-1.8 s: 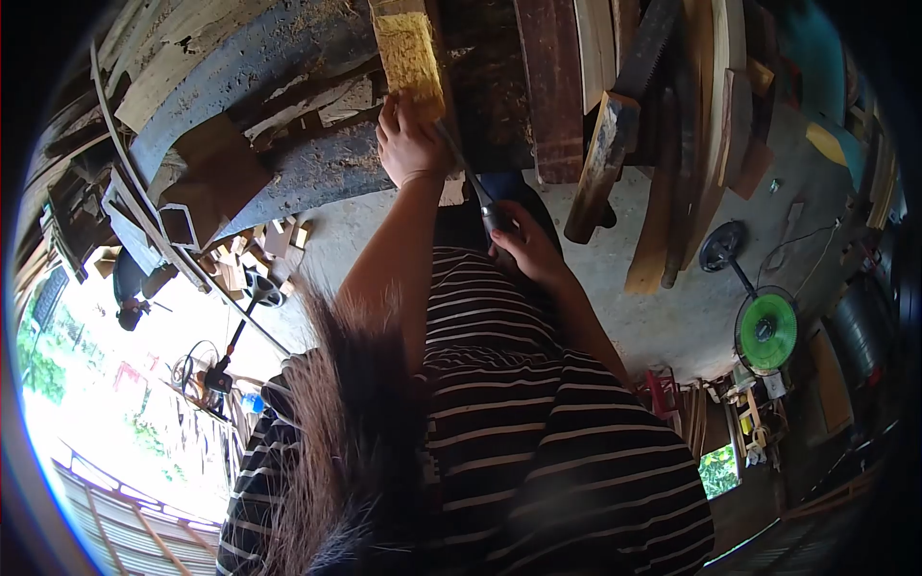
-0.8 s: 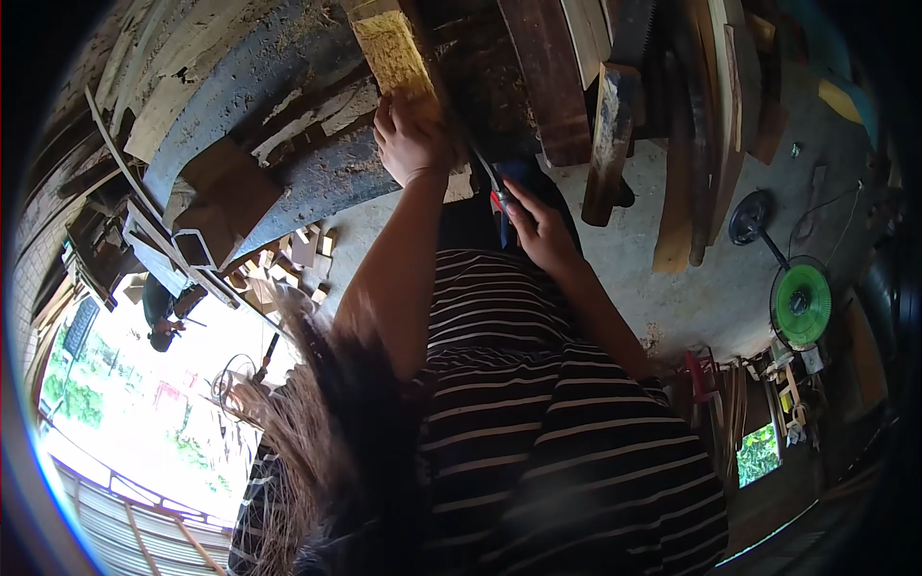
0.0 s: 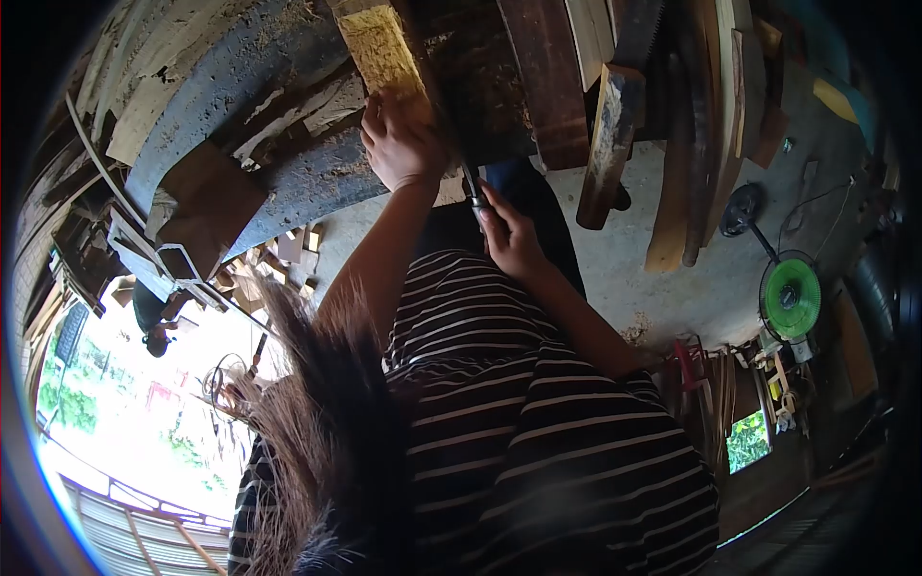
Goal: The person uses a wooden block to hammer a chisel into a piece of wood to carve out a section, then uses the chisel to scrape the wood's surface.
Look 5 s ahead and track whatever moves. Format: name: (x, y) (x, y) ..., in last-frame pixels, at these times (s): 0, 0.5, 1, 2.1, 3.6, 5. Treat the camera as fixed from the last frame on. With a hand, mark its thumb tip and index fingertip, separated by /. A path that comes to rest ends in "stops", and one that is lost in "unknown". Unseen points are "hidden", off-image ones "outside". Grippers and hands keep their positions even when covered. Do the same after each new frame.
chisel with dark handle: (473, 181) (465, 175) (489, 143) (501, 195) (456, 47) (457, 157)
wooden beam with yellow carved notch: (392, 72) (395, 72) (397, 68) (411, 88) (385, 66) (388, 70)
left hand: (411, 121)/(386, 88) (407, 118)/(389, 87) (407, 118)/(389, 91) (424, 67)/(431, 62) (395, 107)/(361, 90) (397, 104)/(359, 88)
right hand: (483, 214)/(481, 182) (475, 206)/(474, 175) (505, 139)/(485, 111) (511, 229)/(515, 196) (480, 44)/(452, 38) (477, 158)/(454, 144)

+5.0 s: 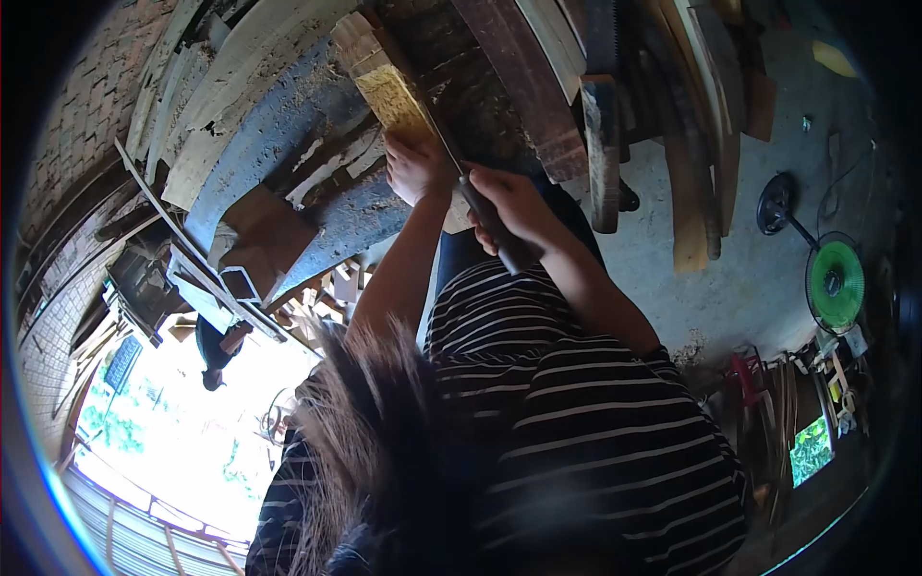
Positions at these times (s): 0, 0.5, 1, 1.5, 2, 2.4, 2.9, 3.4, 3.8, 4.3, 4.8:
chisel with dark handle: (462, 179) (470, 168) (465, 175) (459, 124) (466, 143) (475, 165) (439, 127) (465, 155) (461, 146) (451, 125) (454, 130)
right hand: (476, 176)/(461, 169) (482, 207)/(497, 180) (466, 204)/(488, 185) (450, 145)/(475, 123) (465, 165)/(485, 139) (476, 188)/(493, 170) (435, 142)/(454, 132) (463, 172)/(483, 165) (456, 159)/(476, 156) (449, 140)/(466, 139) (450, 143)/(476, 138)

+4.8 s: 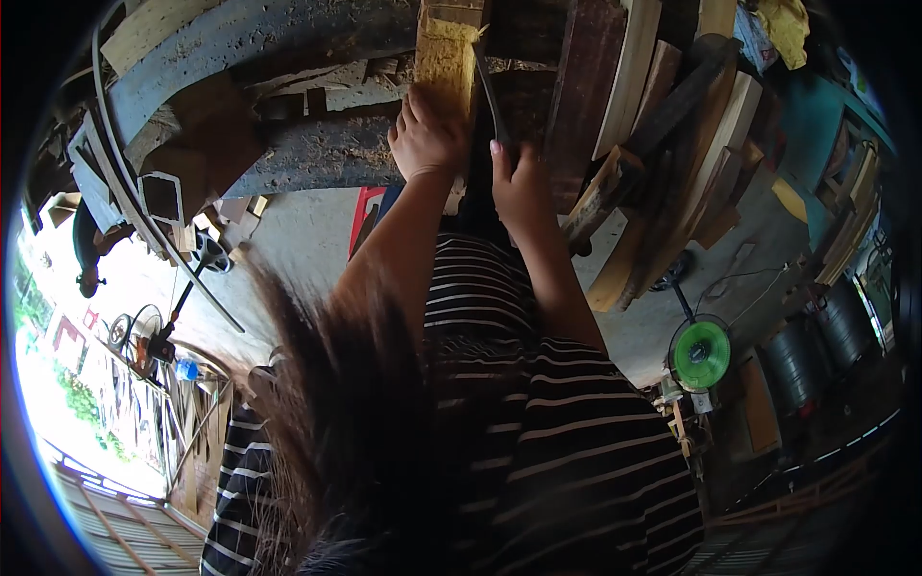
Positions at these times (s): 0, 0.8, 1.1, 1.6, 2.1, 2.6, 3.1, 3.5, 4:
chisel with dark handle: (500, 132) (497, 146) (494, 153) (486, 147) (494, 127) (495, 135) (494, 182) (490, 188) (486, 174)
right hand: (494, 145)/(511, 149) (496, 181)/(500, 182) (493, 186)/(503, 178) (481, 183)/(492, 175) (492, 156)/(511, 142) (502, 167)/(512, 156) (498, 207)/(492, 213) (488, 209)/(490, 219) (480, 195)/(488, 193)

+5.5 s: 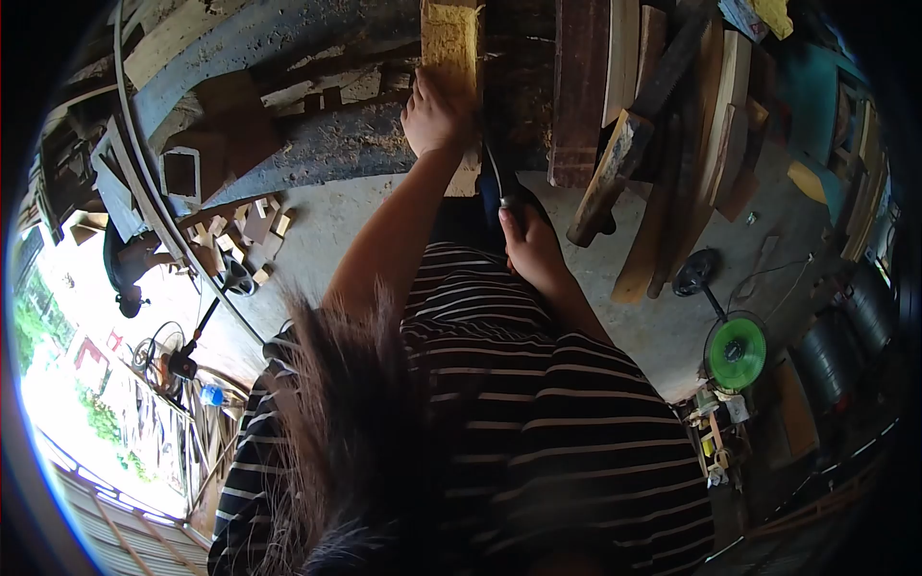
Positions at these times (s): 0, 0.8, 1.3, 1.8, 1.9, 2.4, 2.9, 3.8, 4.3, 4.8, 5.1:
chisel with dark handle: (500, 190) (494, 166) (517, 177) (502, 185) (505, 185) (500, 186) (494, 169) (490, 166) (483, 135) (487, 186) (482, 186)
left hand: (463, 91)/(416, 69) (431, 102)/(419, 91) (433, 102)/(418, 90) stops
right hand: (502, 213)/(508, 217) (491, 187)/(513, 187) (515, 209)/(525, 199) (506, 212)/(508, 209) (508, 213)/(517, 206) (495, 218)/(517, 208) (483, 201)/(509, 202) (486, 208)/(509, 206) (479, 170)/(500, 175) (488, 215)/(494, 218) (482, 213)/(489, 218)

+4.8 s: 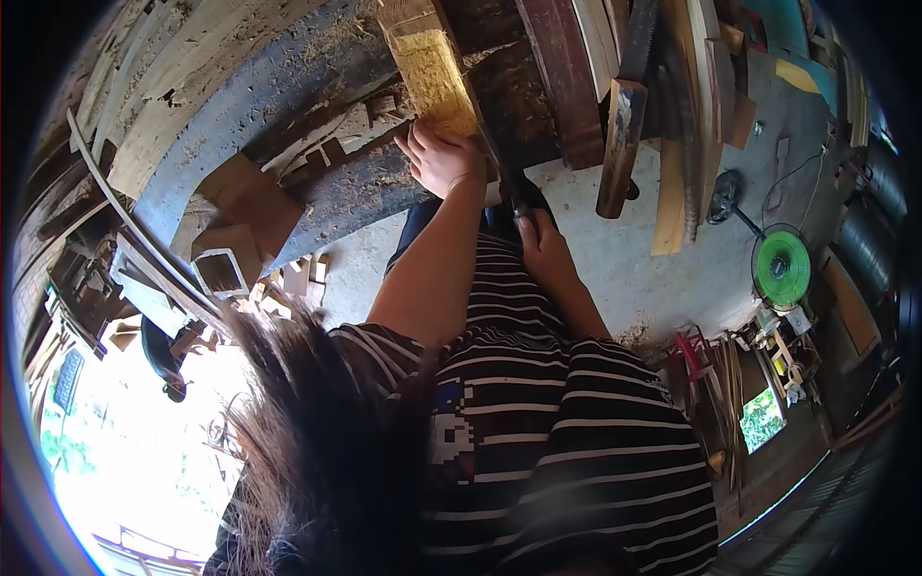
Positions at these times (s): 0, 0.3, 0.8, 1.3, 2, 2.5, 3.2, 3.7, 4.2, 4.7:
chisel with dark handle: (511, 193) (507, 195) (502, 192) (502, 187) (502, 145) (512, 184) (509, 190) (511, 181) (517, 179) (505, 182)
right hand: (522, 221)/(527, 220) (515, 220)/(522, 221) (508, 217)/(514, 215) (507, 210)/(517, 206) (506, 163)/(517, 169) (518, 209)/(530, 209) (513, 210)/(528, 210) (518, 205)/(529, 205) (523, 200)/(534, 192) (512, 202)/(521, 203)

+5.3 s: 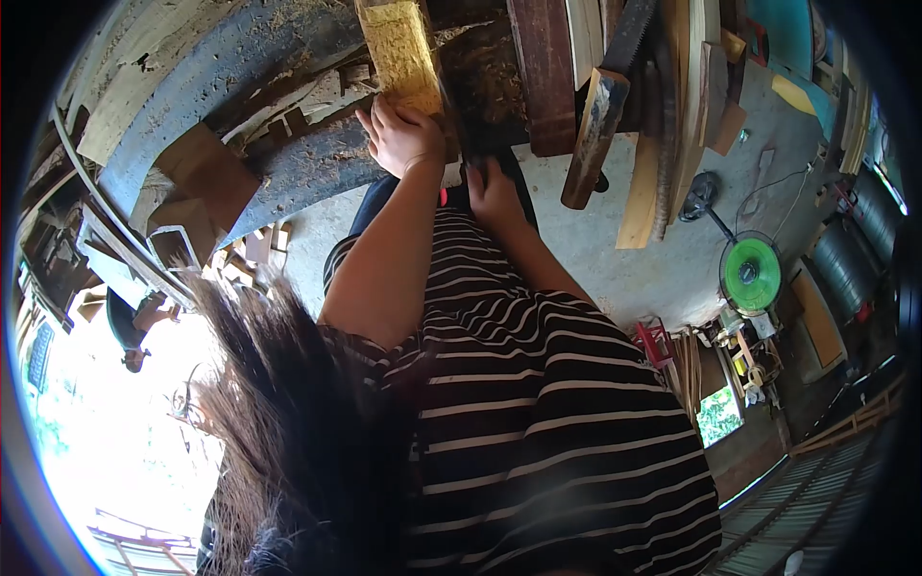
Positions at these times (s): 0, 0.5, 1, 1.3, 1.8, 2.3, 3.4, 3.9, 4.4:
chisel with dark handle: (467, 147) (478, 131) (487, 166) (480, 164) (473, 162) (456, 134) (461, 151) (455, 140) (470, 139)
right hand: (467, 171)/(479, 169) (483, 149)/(492, 157) (490, 185)/(503, 190) (483, 184)/(496, 188) (476, 182)/(489, 184) (456, 156)/(472, 161) (465, 172)/(478, 179) (454, 165)/(466, 172) (477, 158)/(487, 163)

